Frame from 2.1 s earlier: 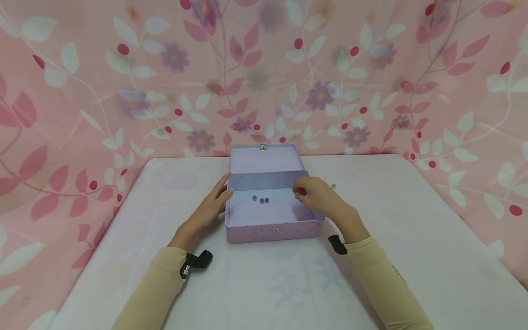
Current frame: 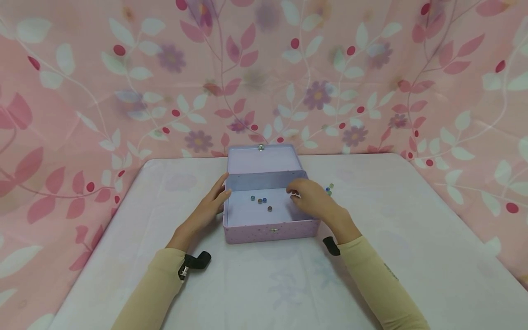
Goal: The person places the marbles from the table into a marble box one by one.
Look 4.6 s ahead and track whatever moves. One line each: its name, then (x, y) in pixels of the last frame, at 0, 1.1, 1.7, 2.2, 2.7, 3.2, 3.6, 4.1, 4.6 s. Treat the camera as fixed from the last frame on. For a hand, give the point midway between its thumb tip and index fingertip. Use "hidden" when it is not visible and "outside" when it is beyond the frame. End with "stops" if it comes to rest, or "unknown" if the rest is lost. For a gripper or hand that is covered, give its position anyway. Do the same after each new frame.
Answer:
teal-blue glass marble: hidden hidden hidden (327, 193) (329, 192) (329, 189) (326, 184) (312, 182) (299, 189)
right hand: (288, 196) (316, 181) (328, 195) (325, 197) (328, 197) (328, 191) (324, 184) (309, 184) (295, 191)

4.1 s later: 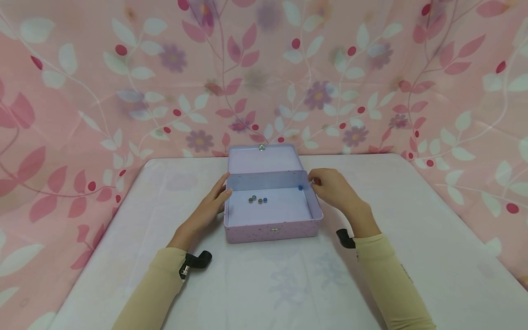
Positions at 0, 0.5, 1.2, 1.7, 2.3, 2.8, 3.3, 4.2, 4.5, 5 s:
teal-blue glass marble: (313, 182) (299, 189) (291, 200) (292, 208) (263, 204) stops
right hand: (310, 183) (296, 191) (287, 205) (288, 207) (287, 203) (294, 193) (301, 187) (328, 188) (334, 198) (334, 204)

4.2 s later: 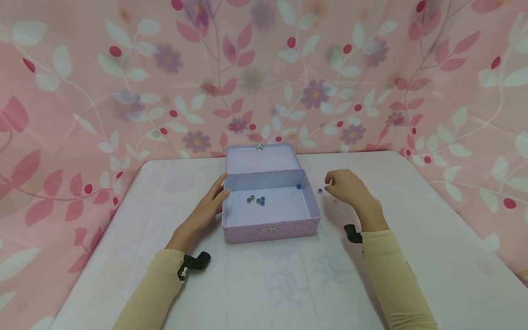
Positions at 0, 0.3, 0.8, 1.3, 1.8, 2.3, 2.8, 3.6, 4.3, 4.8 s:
green glass marble: (335, 201) (335, 201) (333, 199) (333, 198) (333, 196) (329, 190) (321, 185) (298, 188) (288, 200) (281, 214)
right hand: (326, 186) (332, 196) (332, 203) (335, 202) (334, 200) (329, 192) (318, 186) (294, 192) (285, 205) (285, 205)

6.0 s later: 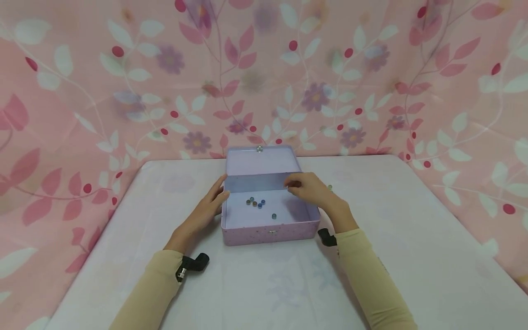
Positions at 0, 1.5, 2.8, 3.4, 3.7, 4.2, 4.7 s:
light green glass marble: hidden hidden (331, 191) (332, 183) (329, 178) (317, 179) (310, 182)
right hand: (285, 189) (321, 182) (331, 195) (330, 186) (327, 182) (314, 182) (306, 185)

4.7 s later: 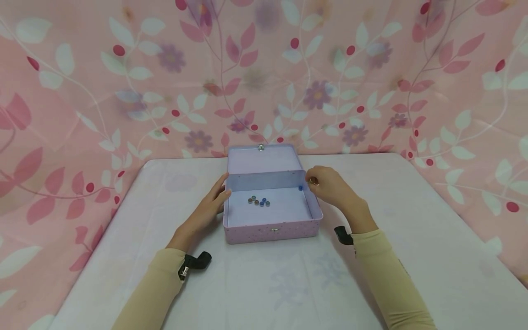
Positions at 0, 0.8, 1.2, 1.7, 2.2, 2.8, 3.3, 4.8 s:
light green glass marble: (312, 181) (294, 193) (291, 198) (283, 208) stops
right hand: (307, 183) (290, 195) (287, 200) (288, 202) (288, 199) (296, 188) (306, 180) (320, 193)

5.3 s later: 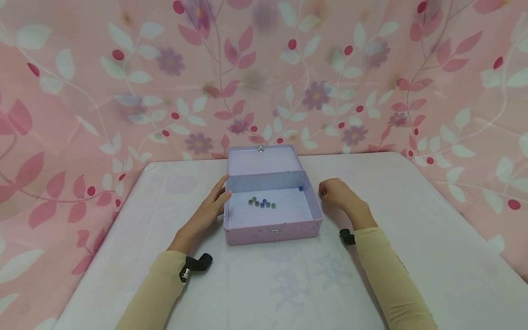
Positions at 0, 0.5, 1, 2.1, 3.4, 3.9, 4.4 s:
blue glass marble: (322, 192) (323, 187) (322, 180) (297, 187) (282, 209) stops
right hand: (322, 196) (321, 188) (319, 182) (293, 190) (288, 203) (288, 203) (288, 198)

